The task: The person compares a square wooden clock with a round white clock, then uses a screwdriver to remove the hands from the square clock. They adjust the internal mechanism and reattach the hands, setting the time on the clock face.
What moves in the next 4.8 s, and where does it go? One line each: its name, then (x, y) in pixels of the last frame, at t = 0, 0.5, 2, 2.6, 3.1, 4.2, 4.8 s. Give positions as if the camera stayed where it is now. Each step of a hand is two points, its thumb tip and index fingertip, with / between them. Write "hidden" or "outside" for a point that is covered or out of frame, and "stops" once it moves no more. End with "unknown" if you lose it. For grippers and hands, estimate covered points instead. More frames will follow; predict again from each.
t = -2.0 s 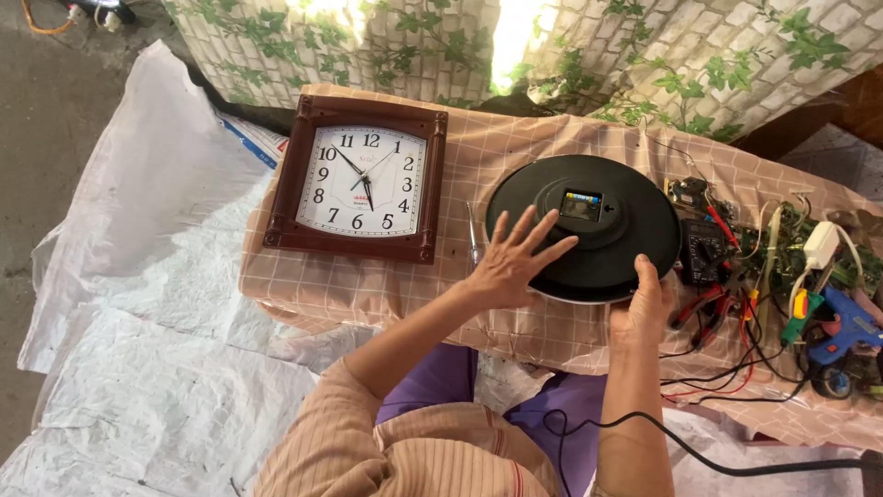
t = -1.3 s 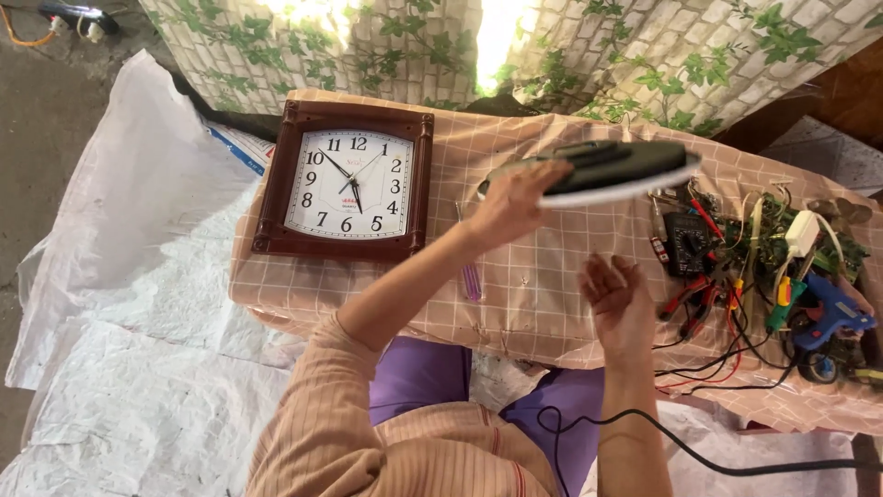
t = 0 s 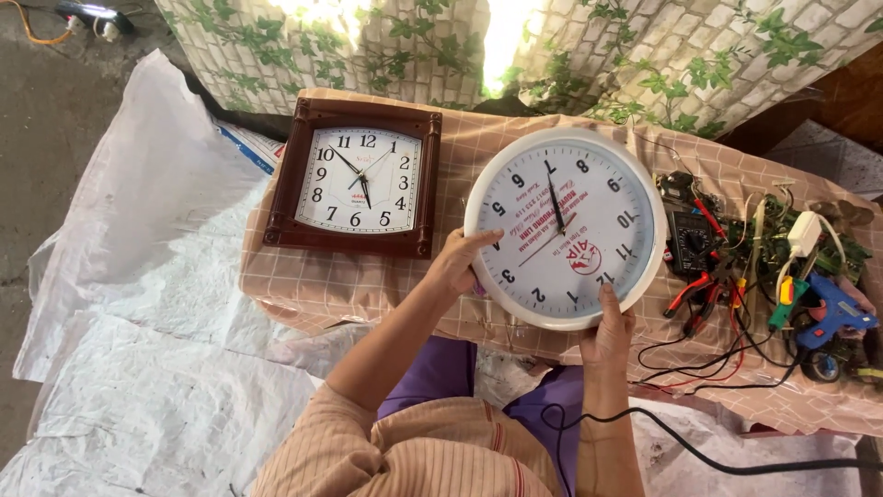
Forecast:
round white wall clock: (566, 228) (557, 253) (523, 265) (534, 280) (533, 265) (597, 291) (587, 291)
left hand: (511, 229)/(502, 228) (488, 235)/(484, 229) (449, 247)/(450, 239) (468, 279)/(464, 283) (470, 297)/(474, 277) (299, 216)/(272, 225) (301, 222)/(288, 151)
right hand: (604, 280)/(611, 278) (604, 297)/(614, 290) (586, 295)/(590, 289) (659, 288)/(624, 280) (585, 314)/(596, 298) (616, 368)/(644, 341) (634, 340)/(644, 328)

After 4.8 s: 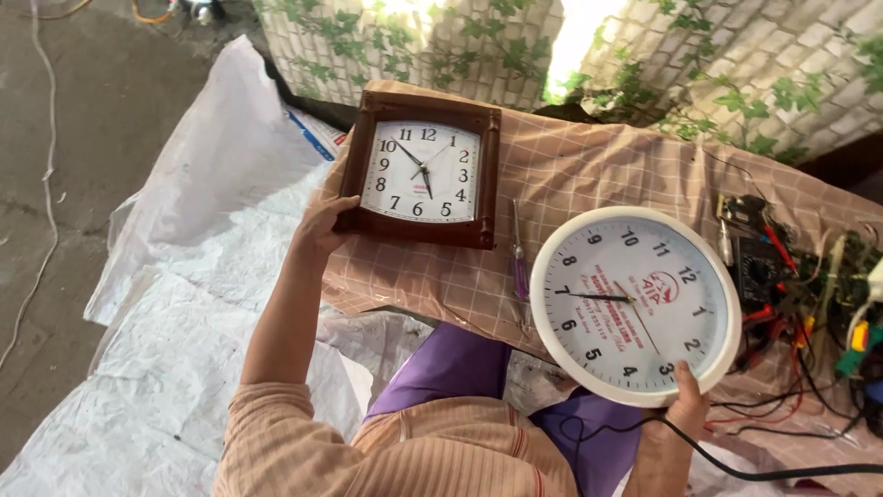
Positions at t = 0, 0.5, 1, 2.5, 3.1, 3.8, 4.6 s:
round white wall clock: (635, 305) (613, 283) (483, 199) (418, 180) stops
square wooden wall clock: (421, 170) (399, 153) (336, 142) (539, 231) (644, 280) (671, 285) (673, 275)
black hands of the square clock: (422, 167) (398, 149) (336, 138) (535, 230) (642, 274) (669, 278) (669, 268)
left hand: (364, 200)/(359, 134) (332, 200)/(330, 197) (248, 207)/(248, 204) (449, 264)/(447, 240) (537, 269)/(543, 265) (519, 262)/(531, 243) (516, 247)/(519, 218)
right hand: (681, 362)/(693, 352) (660, 334)/(676, 322) (514, 208)/(526, 209) (654, 305)/(631, 281) (702, 367)/(732, 349) (719, 374)/(747, 364) (722, 358)/(757, 351)

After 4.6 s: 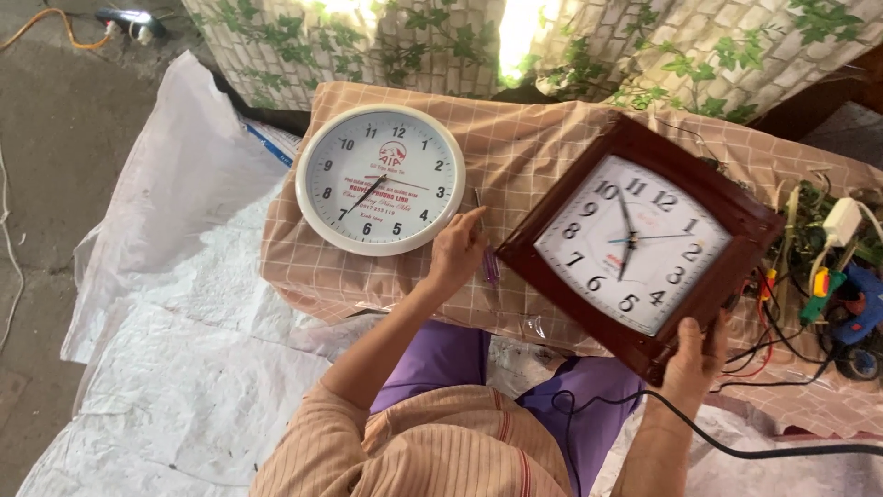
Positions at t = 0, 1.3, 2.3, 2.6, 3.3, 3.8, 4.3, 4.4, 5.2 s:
square wooden wall clock: (635, 246) (574, 238) (576, 216) stops
purple-handled screwdriver: (486, 243) (491, 258) (561, 289) (556, 288) (733, 296) (778, 284) (775, 271) (771, 284) (771, 284)
black hands of the square clock: (631, 239) (571, 231) (576, 209) stops
left hand: (483, 235)/(482, 207) (486, 281)/(497, 251) (531, 312)/(548, 286) (532, 310)/(546, 286) (580, 292)/(577, 243) (525, 267)/(507, 215) (520, 265)/(508, 224) (519, 266)/(506, 224) (516, 270)/(499, 228)
right hand: (690, 321)/(723, 310) (623, 271)/(654, 271) (613, 262)/(646, 269) (617, 277)/(657, 270) (682, 308)/(700, 308) (775, 309)/(786, 301) (771, 287)/(795, 277) (731, 257)/(733, 254) (575, 210)/(582, 206)

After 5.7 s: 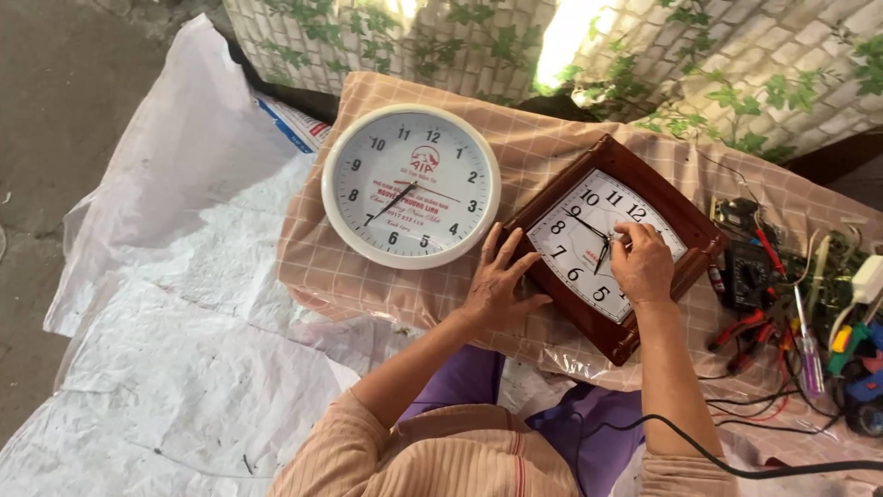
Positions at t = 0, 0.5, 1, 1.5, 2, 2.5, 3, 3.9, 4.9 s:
left hand: (552, 303)/(538, 256) (554, 302)/(540, 256) (554, 301)/(541, 256) (557, 303)/(541, 257) (585, 256)/(607, 242) (590, 256)/(595, 245) (588, 250)/(595, 247) (590, 241)/(595, 237) (594, 241)/(604, 236)

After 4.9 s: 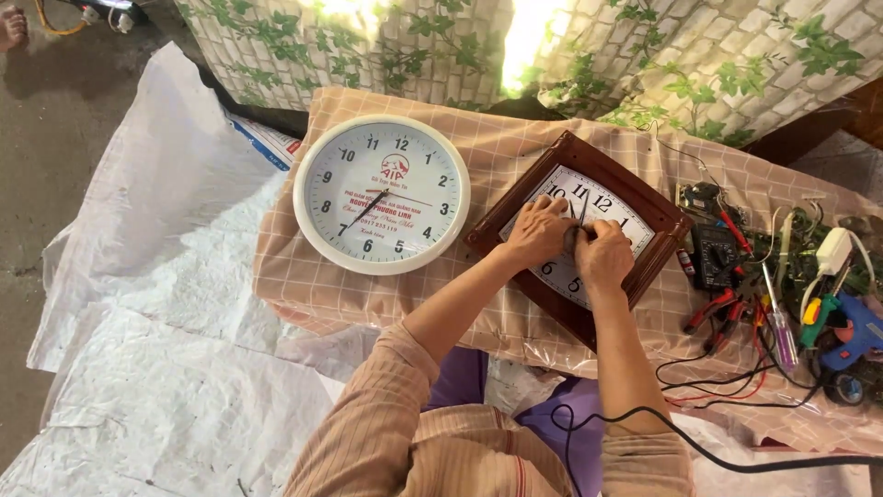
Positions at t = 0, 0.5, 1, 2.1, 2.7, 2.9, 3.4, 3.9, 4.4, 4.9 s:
left hand: (564, 235)/(573, 230) (557, 235)/(572, 226) (551, 228)/(561, 223) (564, 239)/(572, 223) (567, 233)/(572, 229) (564, 232)/(569, 229) (568, 227)/(584, 217) (576, 227)/(574, 230) (580, 226)/(574, 232) (572, 226)/(567, 228)
right hand: (578, 234)/(584, 232) (580, 232)/(581, 228) (580, 233)/(581, 229) (577, 231)/(585, 229) (582, 243)/(586, 236) (584, 252)/(579, 239) (588, 259)/(580, 239) (581, 255)/(576, 237) (600, 255)/(595, 241) (584, 260)/(579, 237)

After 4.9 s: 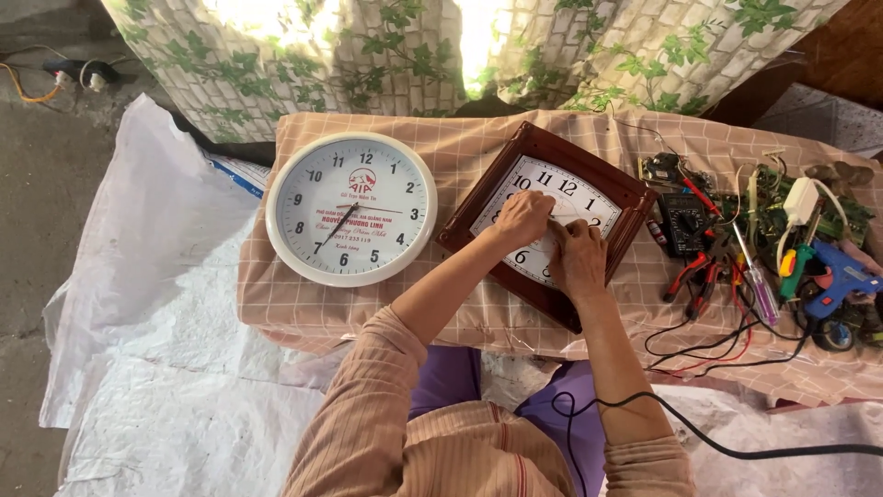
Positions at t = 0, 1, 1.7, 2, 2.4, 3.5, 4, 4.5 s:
left hand: (543, 215)/(538, 219) (540, 208)/(556, 215) (539, 212)/(534, 220) (542, 215)/(533, 219) (547, 218)/(545, 221) stops

